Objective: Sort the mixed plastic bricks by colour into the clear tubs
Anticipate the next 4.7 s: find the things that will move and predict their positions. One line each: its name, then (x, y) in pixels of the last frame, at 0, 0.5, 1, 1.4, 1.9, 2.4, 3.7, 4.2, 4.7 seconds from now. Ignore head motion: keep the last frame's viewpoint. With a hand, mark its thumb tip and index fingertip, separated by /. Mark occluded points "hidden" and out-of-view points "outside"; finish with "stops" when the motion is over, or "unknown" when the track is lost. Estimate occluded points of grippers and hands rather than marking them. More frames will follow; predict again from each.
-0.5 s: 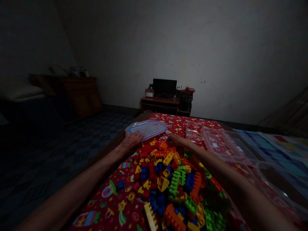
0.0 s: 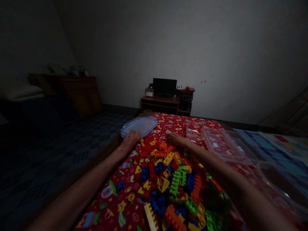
pile of mixed plastic bricks: (173, 183) (171, 185) (179, 197) (183, 196) (180, 185) (182, 187) (178, 182) (178, 184) (185, 187)
left hand: (135, 139)/(141, 133) (136, 151)/(137, 148) (167, 149)/(166, 144) (174, 156)/(174, 143) (157, 213)/(158, 177) (192, 172)/(194, 151) (138, 163)/(143, 153) (156, 145)/(158, 141) (187, 150)/(188, 140)
right hand: (167, 140)/(168, 143) (150, 148)/(148, 145) (176, 154)/(175, 154) (210, 189)/(202, 161) (192, 227)/(183, 195) (215, 192)/(207, 173) (170, 135)/(170, 134) (192, 146)/(180, 141) (190, 145)/(184, 145)

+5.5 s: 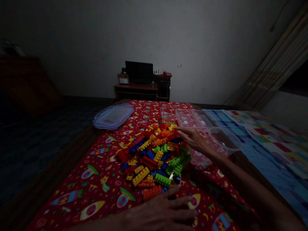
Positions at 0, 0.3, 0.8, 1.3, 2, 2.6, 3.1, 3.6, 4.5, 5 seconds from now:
pile of mixed plastic bricks: (155, 156) (155, 152) (155, 149) (156, 151) stops
handful of yellow bricks: hidden hidden hidden hidden hidden hidden (171, 129) (173, 130) (179, 119) (172, 124)
left hand: outside (172, 196)/(183, 194) (158, 161)/(165, 155) (147, 138)/(150, 130) (130, 141)/(131, 134) (126, 142)/(127, 136) (128, 141)/(131, 135) (151, 135)/(152, 130) (127, 134)/(128, 131) (153, 132)/(150, 120)
right hand: (179, 133)/(173, 130) (182, 144)/(176, 139) (164, 134)/(165, 126) (169, 127)/(168, 124) (166, 117)/(168, 119) (176, 121)/(172, 121) (171, 135)/(169, 134) (173, 136)/(172, 136) (174, 121)/(176, 123) (165, 126)/(163, 124)

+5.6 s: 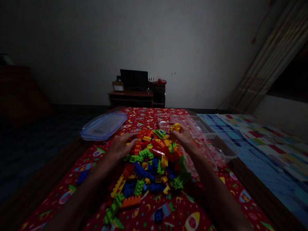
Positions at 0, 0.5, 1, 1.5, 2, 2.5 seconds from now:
handful of yellow bricks: (176, 128) (190, 124) (189, 126) (179, 127) stops
left hand: (138, 139)/(140, 135) (134, 142)/(135, 138) (132, 147)/(134, 142) (135, 142)/(136, 139) (136, 145)/(138, 142) (135, 145)/(138, 139)
right hand: (171, 132)/(168, 126) (186, 126)/(188, 122) (185, 119)/(188, 120) (169, 141)/(170, 143) (168, 144)/(168, 146) (169, 144)/(168, 146)

